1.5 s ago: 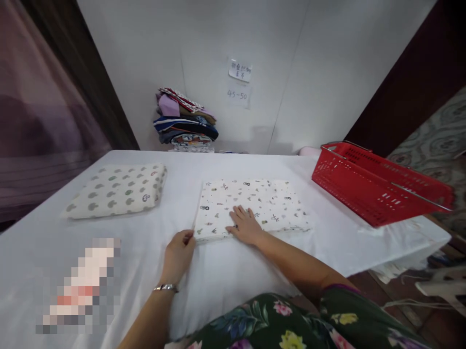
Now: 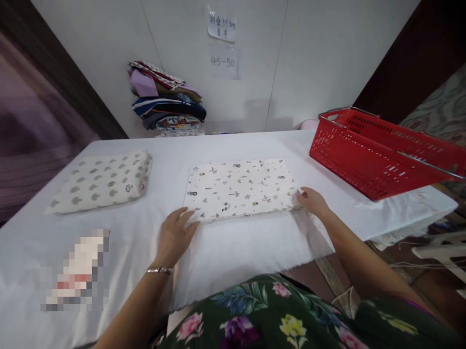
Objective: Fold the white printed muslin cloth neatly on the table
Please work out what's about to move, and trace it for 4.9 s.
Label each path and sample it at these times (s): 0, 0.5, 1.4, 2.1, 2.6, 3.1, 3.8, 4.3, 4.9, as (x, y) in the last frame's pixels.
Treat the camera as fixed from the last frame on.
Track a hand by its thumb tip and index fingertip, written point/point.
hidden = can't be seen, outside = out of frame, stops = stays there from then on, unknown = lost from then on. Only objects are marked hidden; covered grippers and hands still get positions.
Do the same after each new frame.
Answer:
left hand: (196, 222)/(194, 213) (224, 217)/(227, 214) (234, 213)/(234, 214) (230, 215)/(237, 214) (235, 214)/(237, 214) (233, 210)/(235, 212) (234, 214)/(238, 216) (236, 215)/(240, 214) (240, 214)/(242, 215)
right hand: (295, 195)/(297, 191) (268, 211)/(263, 209) (269, 210)/(264, 208) (272, 209)/(266, 209) (271, 208)/(267, 209) (267, 210)/(265, 210) (271, 210)/(268, 212) (270, 209)/(266, 210) (269, 209)/(266, 209)

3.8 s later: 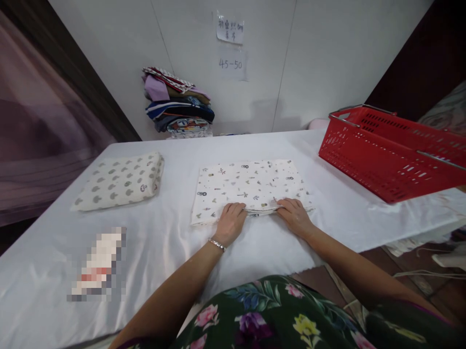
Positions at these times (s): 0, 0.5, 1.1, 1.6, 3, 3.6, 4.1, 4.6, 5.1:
right hand: (281, 211)/(277, 213) (279, 210)/(275, 211) (279, 210)/(275, 209) (274, 211)/(269, 205) (275, 213)/(270, 212) (275, 210)/(269, 207) (276, 212)/(269, 210) (281, 212)/(273, 207) (315, 201)/(312, 204)

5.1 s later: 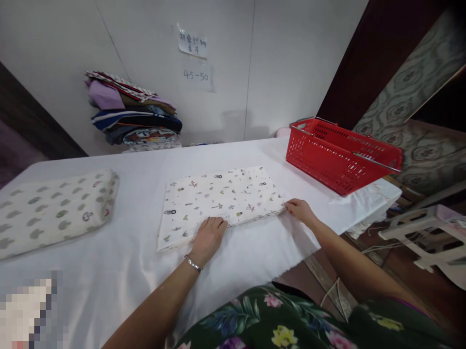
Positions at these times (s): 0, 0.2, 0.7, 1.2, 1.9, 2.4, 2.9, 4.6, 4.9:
white muslin cloth with small mixed prints: (221, 200) (221, 200) (220, 200) (219, 200) (221, 201) (222, 200) (230, 203) (229, 205) (227, 209)
left hand: (222, 228)/(226, 227) (222, 228)/(227, 226) (222, 228)/(227, 225) (222, 228)/(226, 225) (221, 229)/(227, 226) (219, 230)/(227, 223) (217, 231)/(222, 225) (170, 232)/(163, 230) (165, 236)/(157, 237)

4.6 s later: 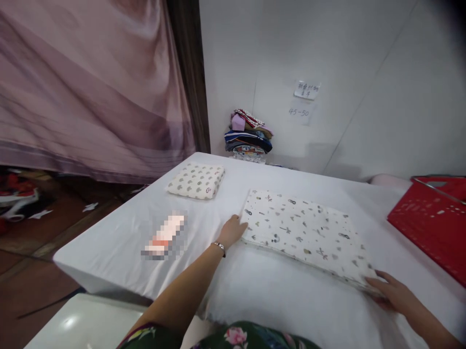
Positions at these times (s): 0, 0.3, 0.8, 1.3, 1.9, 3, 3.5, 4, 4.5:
white muslin cloth with small mixed prints: (300, 231) (296, 233) (292, 234) (287, 235) (285, 233) (287, 236) (288, 232) (292, 234) (292, 236)
left hand: (246, 224)/(240, 219) (244, 225)/(237, 223) (244, 224)/(236, 214) (282, 210)/(277, 199) (280, 208)/(275, 197) (280, 206)/(275, 196) (264, 224)/(261, 211) (249, 235)/(246, 222) (246, 238)/(243, 223)

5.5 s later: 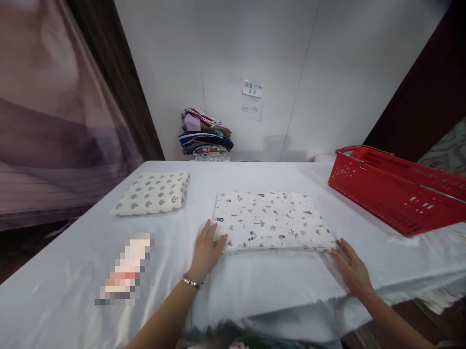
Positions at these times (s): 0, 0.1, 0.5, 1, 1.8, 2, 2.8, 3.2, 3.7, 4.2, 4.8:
white muslin cloth with small mixed prints: (267, 219) (269, 219) (273, 221) (268, 219) (271, 221) (272, 221) (275, 225) (275, 224) (274, 224) (277, 226) (280, 230)
left hand: (224, 238)/(217, 227) (223, 246)/(216, 233) (224, 256)/(213, 239) (221, 253)/(209, 238) (222, 234)/(213, 230) (223, 237)/(211, 226) (222, 250)/(212, 238) (251, 264)/(253, 256) (252, 256)/(253, 252) (252, 264)/(255, 258) (210, 266)/(210, 270)
right hand: (334, 250)/(339, 240) (335, 251)/(339, 240) (339, 248)/(338, 236) (322, 229)/(325, 220) (319, 229)/(326, 224) (325, 231)/(328, 223) (332, 241)/(332, 227) (295, 258)/(289, 252) (297, 252)/(290, 247) (298, 258)/(291, 256) (281, 265)/(271, 256)

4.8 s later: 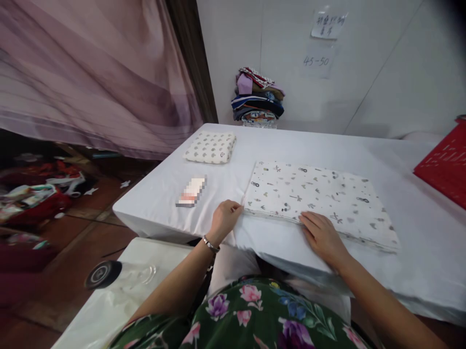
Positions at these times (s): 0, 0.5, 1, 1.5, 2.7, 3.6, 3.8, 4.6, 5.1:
white muslin cloth with small mixed prints: (313, 198) (313, 199) (314, 198) (312, 198) (312, 200) (306, 193) stops
left hand: (241, 207)/(240, 210) (242, 211)/(242, 211) (245, 206)/(244, 201) (244, 209)/(243, 197) (243, 200)/(243, 200) (244, 202)/(241, 196) stops
right hand: (305, 228)/(297, 218) (280, 222)/(272, 214) (248, 207)/(248, 204) (248, 206)/(248, 209) (247, 210)/(247, 210) (251, 213)/(251, 206) (286, 224)/(284, 209) (388, 232)/(385, 238) (391, 231)/(396, 233)

